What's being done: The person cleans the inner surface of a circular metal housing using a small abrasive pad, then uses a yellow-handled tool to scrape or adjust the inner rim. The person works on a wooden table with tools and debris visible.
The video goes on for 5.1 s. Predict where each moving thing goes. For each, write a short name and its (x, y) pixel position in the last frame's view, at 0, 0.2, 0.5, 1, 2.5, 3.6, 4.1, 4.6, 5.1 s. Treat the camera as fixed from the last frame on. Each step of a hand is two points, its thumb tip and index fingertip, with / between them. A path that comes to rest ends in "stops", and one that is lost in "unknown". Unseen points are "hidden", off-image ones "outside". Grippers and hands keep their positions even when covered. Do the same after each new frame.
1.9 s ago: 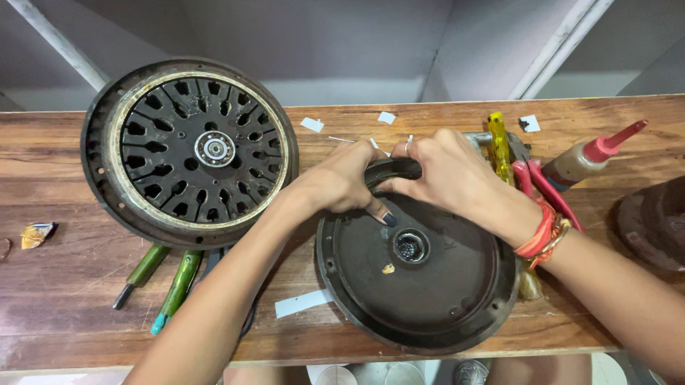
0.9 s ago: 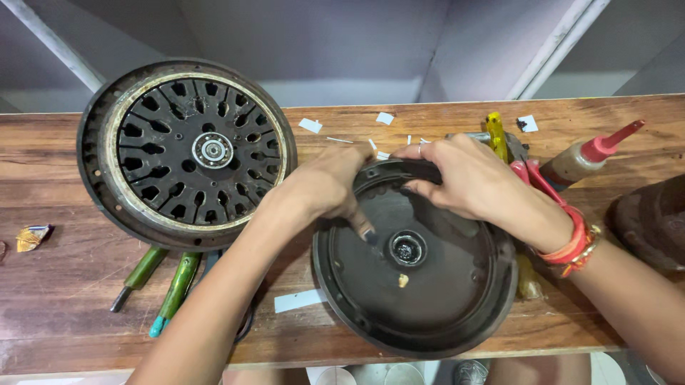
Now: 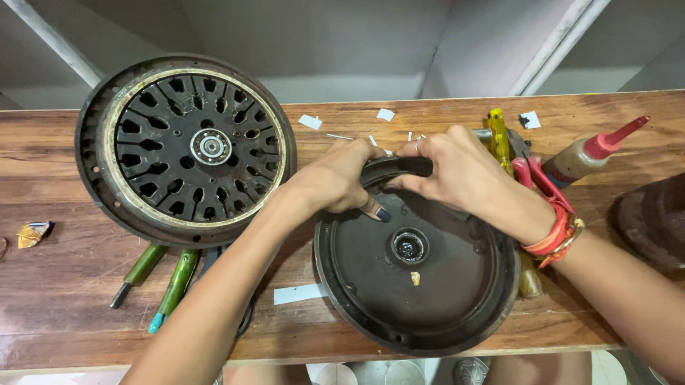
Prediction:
right hand: (397, 185)/(398, 153) (402, 185)/(389, 153) (398, 182)/(397, 152) (394, 180)/(387, 148) (403, 181)/(385, 148) (400, 182)/(395, 150) stops

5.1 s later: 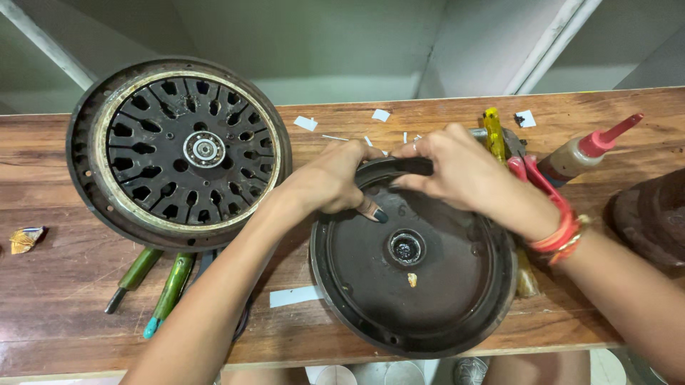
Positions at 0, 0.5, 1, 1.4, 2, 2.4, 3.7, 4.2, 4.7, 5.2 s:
small dark abrasive pad: (415, 166) (418, 166) (418, 165) (407, 169) (420, 166) (414, 166) (415, 168) (444, 178) (418, 163) (387, 180)
left hand: (375, 219)/(381, 165) (375, 218)/(377, 163) (372, 219)/(377, 165) (365, 230)/(344, 198) (372, 205)/(377, 162) (371, 204)/(376, 167) (373, 207)/(379, 167) (378, 207)/(379, 158) (382, 207)/(380, 161) (385, 190)/(401, 159)
right hand: (394, 184)/(392, 152) (392, 183)/(386, 150) (393, 183)/(383, 151) (387, 186)/(382, 153) (402, 185)/(394, 154) (395, 186)/(393, 154) (397, 186)/(391, 162) (426, 142)/(409, 131) (420, 157)/(412, 139) (419, 195)/(393, 171)

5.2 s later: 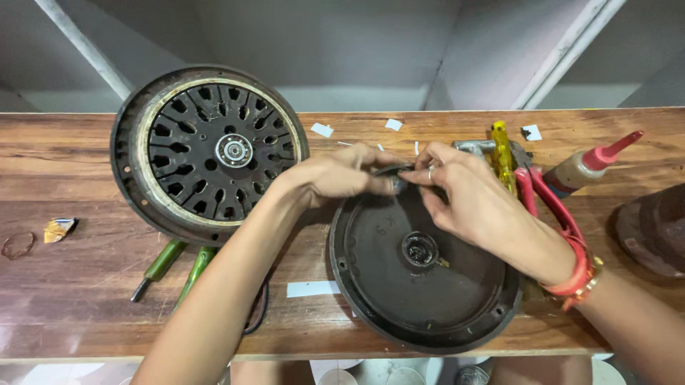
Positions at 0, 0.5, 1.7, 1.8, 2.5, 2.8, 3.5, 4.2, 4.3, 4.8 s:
small dark abrasive pad: (398, 182) (342, 235) (356, 203) (344, 240) (359, 210) (364, 200) (345, 245) (363, 199) (374, 191) (370, 202)
left hand: (396, 192)/(412, 162) (398, 165)/(407, 174) (388, 171)/(407, 169) (391, 168)/(405, 168) (394, 170)/(406, 172) (393, 168)/(405, 170) (398, 168)/(409, 171) (388, 170)/(400, 171) (388, 167)/(397, 172) (388, 146)/(407, 141)
right hand: (429, 197)/(405, 174) (383, 249)/(344, 236) (392, 219)/(353, 204) (389, 238)/(344, 230) (394, 224)/(362, 215) (391, 225)/(370, 203) (379, 254)/(340, 248) (400, 220)/(361, 204) (404, 213)/(370, 195) (406, 217)/(377, 203)

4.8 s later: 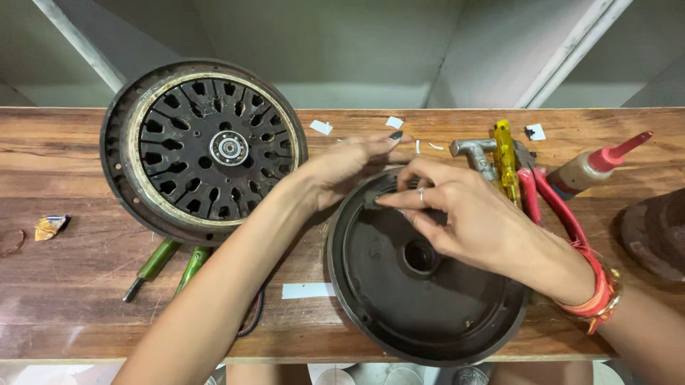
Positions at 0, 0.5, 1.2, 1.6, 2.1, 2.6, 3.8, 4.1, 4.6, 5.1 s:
small dark abrasive pad: (374, 201) (354, 218) (350, 242) (346, 259) (348, 249) (364, 203) (369, 199) (375, 194) (353, 224) (353, 234)
left hand: (392, 144)/(412, 140) (403, 170)/(421, 172) (406, 168)/(425, 171) (405, 167)/(425, 172) (405, 166)/(426, 169) (389, 171)/(418, 167) (391, 174)/(419, 170) (393, 170)/(420, 169) (407, 167)/(428, 169) (399, 170)/(421, 172)
right hand: (409, 217)/(381, 202) (386, 234)/(354, 218) (399, 250)/(350, 244) (402, 259)/(349, 259) (401, 252)/(346, 251) (407, 219)/(365, 202) (407, 220)/(366, 201) (412, 216)/(376, 196) (401, 242)/(351, 224) (400, 250)/(348, 237)

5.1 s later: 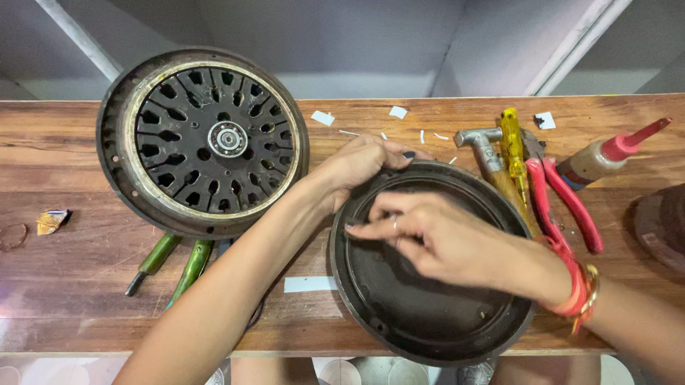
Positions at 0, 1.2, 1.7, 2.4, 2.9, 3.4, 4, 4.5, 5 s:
small dark abrasive pad: (352, 230) (406, 176) (371, 200) (358, 211) (381, 188) (363, 210) (378, 189) (356, 218) (390, 203)
left hand: (399, 163)/(422, 165) (403, 140)/(423, 145) (401, 163)/(417, 168) (406, 162)/(424, 167) (404, 163)/(422, 165) (408, 162)/(417, 171) (405, 163)/(426, 170) (402, 161)/(422, 167) (386, 158)/(409, 138)
right hand: (400, 245)/(347, 233) (422, 195)/(408, 173) (394, 215)/(368, 203) (391, 229)/(352, 213) (410, 213)/(381, 188) (397, 228)/(358, 211) (415, 217)/(378, 186) (394, 238)/(352, 222) (436, 210)/(395, 199)

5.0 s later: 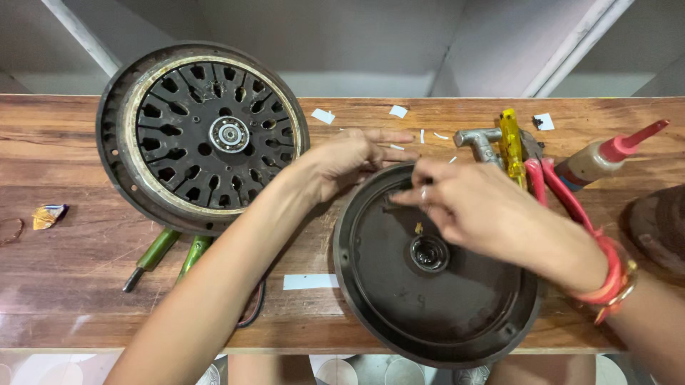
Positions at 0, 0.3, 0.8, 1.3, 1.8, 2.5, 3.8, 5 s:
small dark abrasive pad: (392, 201) (389, 186) (364, 206) (346, 256) (355, 229) (350, 251) (345, 243) (345, 252)
left hand: (388, 156)/(412, 137) (408, 158)/(424, 166) (415, 156)/(418, 174) (412, 158)/(424, 173) (416, 158)/(423, 173) (413, 159)/(422, 175) (406, 149)/(413, 163) (406, 151)/(417, 161)
right hand: (438, 208)/(396, 198) (415, 203)/(393, 181) (396, 220)/(365, 204) (386, 266)/(347, 257) (394, 241)/(349, 227) (388, 260)/(349, 251) (378, 255)/(343, 248) (380, 262)/(342, 256)

